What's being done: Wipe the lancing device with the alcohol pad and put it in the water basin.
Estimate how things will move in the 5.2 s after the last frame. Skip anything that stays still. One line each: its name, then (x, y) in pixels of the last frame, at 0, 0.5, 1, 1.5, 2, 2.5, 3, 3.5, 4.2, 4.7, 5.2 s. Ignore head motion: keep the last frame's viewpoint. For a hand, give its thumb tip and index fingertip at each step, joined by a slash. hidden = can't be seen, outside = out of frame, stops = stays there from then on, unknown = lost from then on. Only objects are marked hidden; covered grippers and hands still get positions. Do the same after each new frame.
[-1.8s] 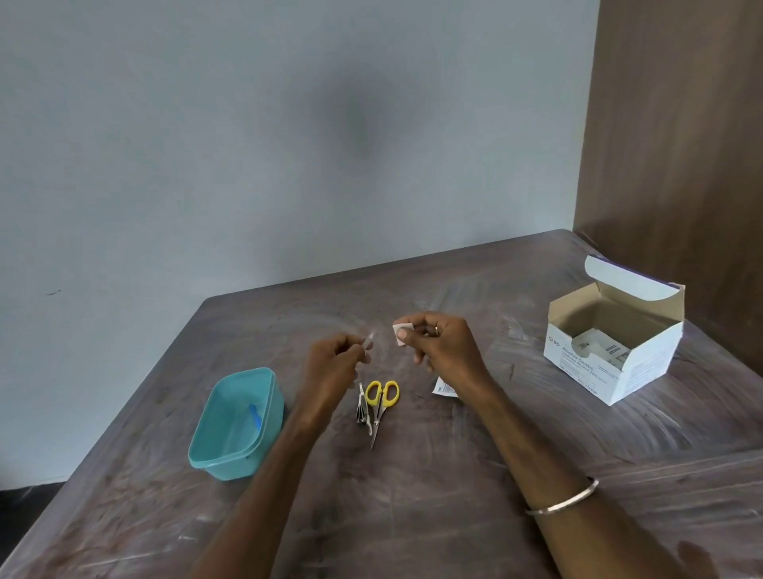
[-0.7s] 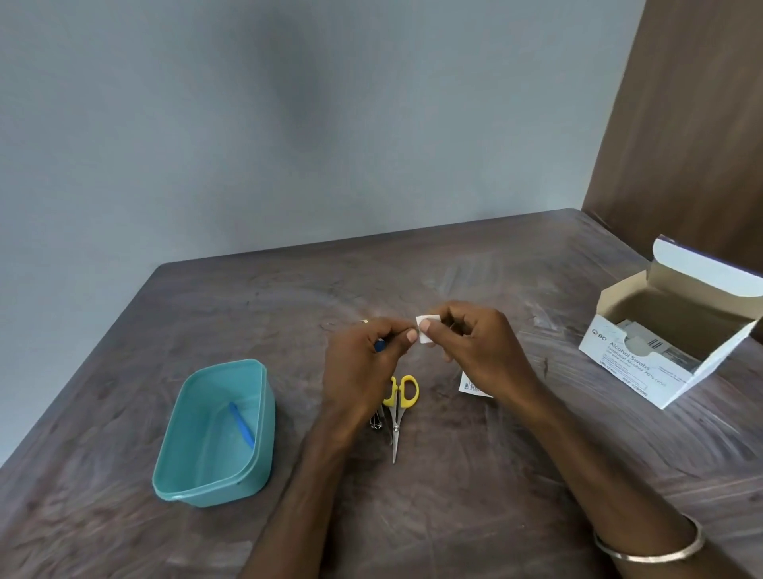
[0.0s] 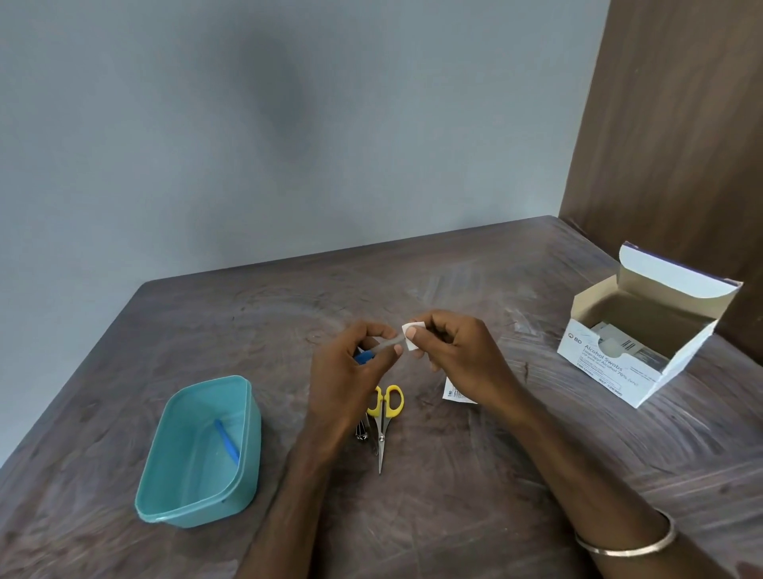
white alcohol pad: (412, 334) (412, 336) (422, 323) (406, 337) (408, 336) (422, 322) (422, 318) (411, 330) (414, 332) (413, 335) (406, 336)
blue-handled metal tool (lancing device): (374, 351) (369, 352) (358, 349) (391, 341) (394, 343) (394, 344) (399, 345) stops
left hand: (397, 346)/(389, 332) (393, 340)/(395, 335) (386, 334)/(388, 338) (386, 349)/(392, 327) (393, 350)/(388, 317) (393, 347)/(389, 319) (393, 361)/(401, 343) (398, 356)/(404, 338) (400, 357)/(408, 341) (398, 354)/(401, 337) (395, 352)/(401, 334)
right hand: (413, 326)/(410, 337) (411, 329)/(409, 337) (424, 316)/(422, 330) (403, 335)/(405, 330) (407, 333)/(408, 330) (421, 319)/(420, 313) (421, 316)/(423, 311) (409, 330)/(409, 324) (413, 330)/(413, 324) (412, 333)/(415, 326) (403, 339)/(407, 336)

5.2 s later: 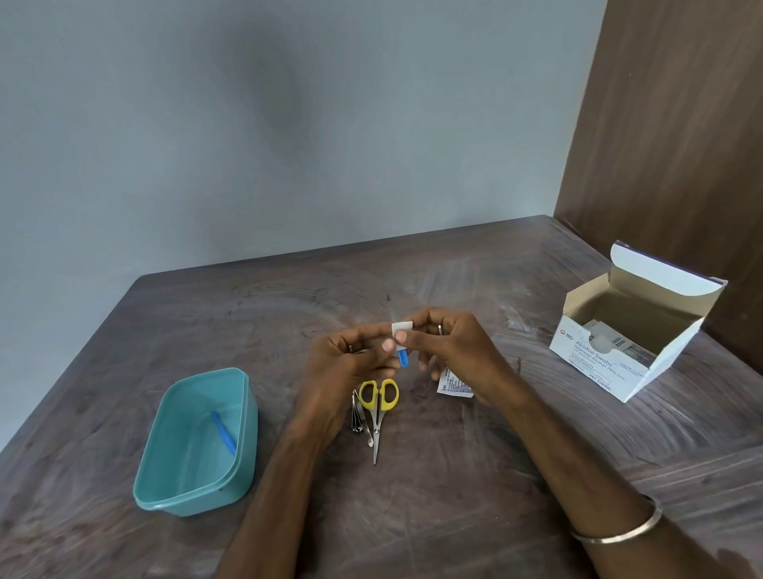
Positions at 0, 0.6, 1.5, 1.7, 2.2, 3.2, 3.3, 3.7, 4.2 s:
white alcohol pad: (402, 331) (399, 356) (398, 349) (397, 348) (402, 349) (405, 351) (403, 350) (396, 348) (405, 341)
blue-handled metal tool (lancing device): (399, 343) (387, 342) (377, 338) (384, 343) (391, 340) (378, 332) (380, 334) (383, 334) (381, 327)
left hand: (391, 346)/(396, 328) (378, 323)/(380, 337) (360, 326)/(360, 326) (373, 332)/(372, 329) (374, 332)/(378, 320) (355, 324)/(359, 315) (358, 325)/(361, 316) (368, 330)/(372, 320) (357, 321)/(362, 313)
right hand: (398, 333)/(402, 331) (394, 359)/(392, 340) (397, 349)/(393, 341) (395, 349)/(392, 348) (396, 344)/(396, 344) (399, 349)/(405, 331) (398, 348)/(401, 333) (392, 342)/(396, 339) (404, 337)/(398, 325)

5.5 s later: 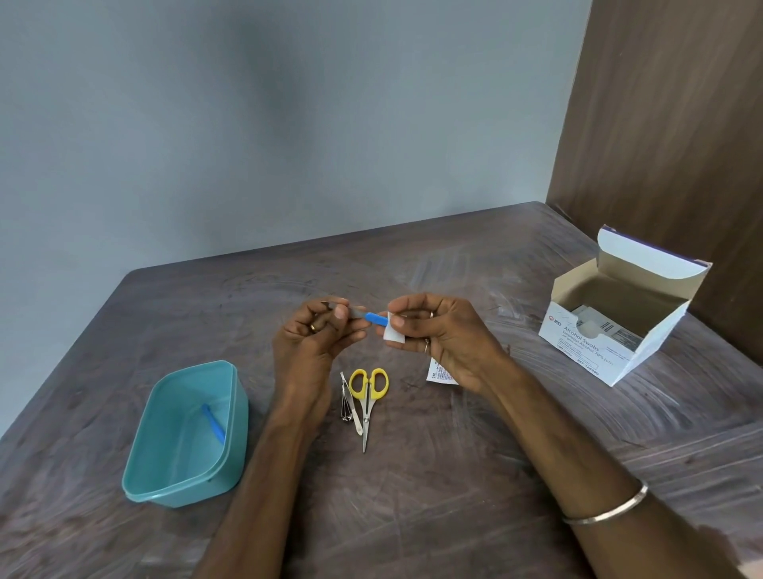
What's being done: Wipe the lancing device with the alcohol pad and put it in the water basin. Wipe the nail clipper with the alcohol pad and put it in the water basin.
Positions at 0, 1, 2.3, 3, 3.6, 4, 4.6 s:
blue-handled metal tool (lancing device): (366, 316) (385, 340) hidden (212, 446) stops
metal nail clipper: (345, 402) (345, 402) (345, 402) (347, 392) (334, 371) (377, 344) (388, 328)
left hand: (344, 311)/(347, 305) (384, 369)/(395, 365) (194, 429)/(184, 420) (364, 401)/(332, 411) (342, 368)/(339, 376) (385, 350)/(384, 343) (384, 329)/(386, 320)

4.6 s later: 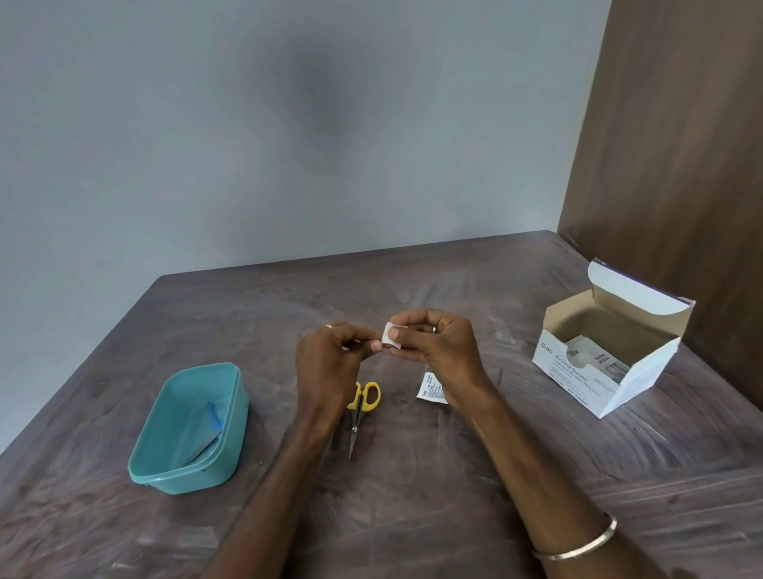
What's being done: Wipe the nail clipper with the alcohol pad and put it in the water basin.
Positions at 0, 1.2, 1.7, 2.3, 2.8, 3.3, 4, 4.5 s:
white alcohol pad: (390, 334) (370, 354) (367, 354) (371, 340) (382, 334) (384, 329) (382, 331) (389, 325)
metal nail clipper: (383, 344) (360, 340) (352, 345) (352, 347) (373, 352) stops
left hand: (378, 344)/(380, 336) (354, 338)/(358, 323) (341, 318)/(343, 311) (347, 330)/(349, 313) (372, 340)/(377, 343) stops
right hand: (393, 334)/(395, 325) (372, 352)/(377, 344) (366, 356)/(374, 349) (374, 337)/(378, 320) (373, 336)/(384, 313) (383, 326)/(378, 329) (380, 331)/(381, 329) (391, 321)/(382, 326)

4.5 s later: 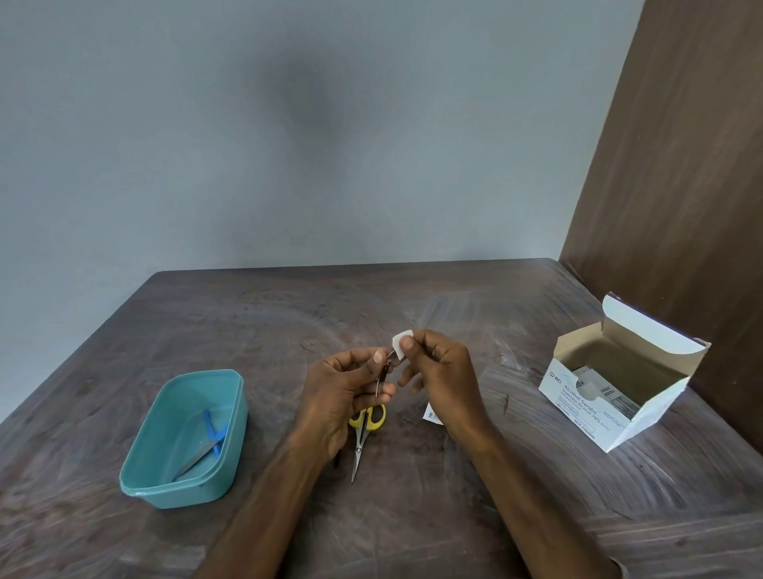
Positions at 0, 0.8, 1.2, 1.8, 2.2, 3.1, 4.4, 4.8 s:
white alcohol pad: (402, 343) (401, 345) (393, 351) (394, 351) (392, 354) (393, 351) (384, 374) (384, 366)
metal nail clipper: (385, 367) (384, 357) (382, 359) (383, 359) (376, 354) (393, 365) (379, 356) (377, 346)
left hand: (383, 357)/(387, 357) (392, 368)/(378, 337) (393, 369)/(379, 333) (394, 369)/(380, 334) (389, 363)/(372, 330) (385, 366)/(386, 345) (371, 347)/(371, 344) (366, 341)/(372, 336)
right hand: (404, 339)/(394, 344) (403, 337)/(395, 347) (394, 344)/(398, 353) (394, 344)/(398, 355) (395, 351)/(396, 351) (391, 348)/(393, 351) (380, 369)/(383, 360) (380, 365)/(371, 370)

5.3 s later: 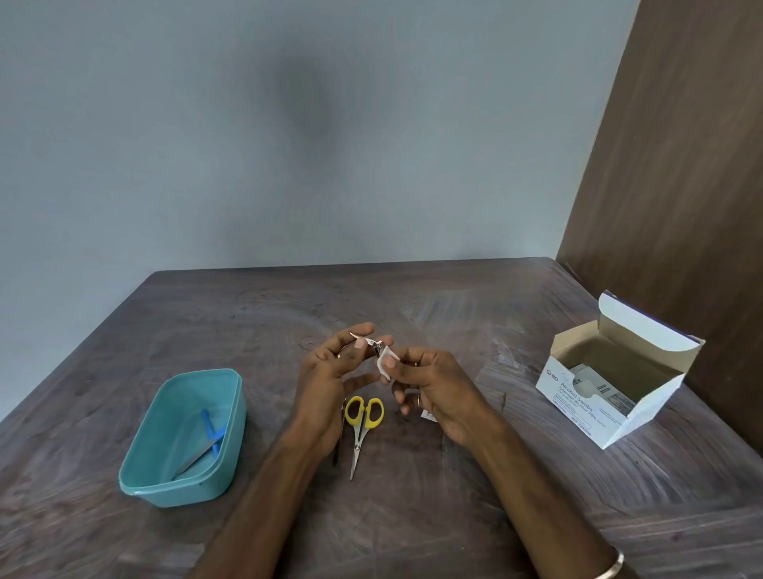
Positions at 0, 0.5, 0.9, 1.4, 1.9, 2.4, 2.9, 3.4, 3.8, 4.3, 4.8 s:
metal nail clipper: (373, 345) (372, 339) (375, 341) (373, 339) (370, 343) (376, 342) (379, 343) (389, 352) (386, 351) (386, 354) (383, 347)
left hand: (359, 343)/(371, 331) (360, 339)/(367, 332) (369, 344)/(372, 340) (359, 339)/(361, 333) (368, 340)/(354, 317) (376, 350)/(364, 319) (372, 354)/(374, 331) (378, 355)/(386, 336) (385, 368)/(390, 336) (385, 371)/(389, 330) (383, 356)/(380, 334)
right hand: (382, 360)/(375, 368) (380, 365)/(379, 357) (388, 342)/(382, 355) (383, 362)/(380, 347) (388, 354)/(387, 352) (389, 354)/(390, 355) (388, 356)/(391, 352) (388, 347)/(392, 350) (388, 346)/(395, 354) (391, 352)/(398, 363) (388, 357)/(383, 353)

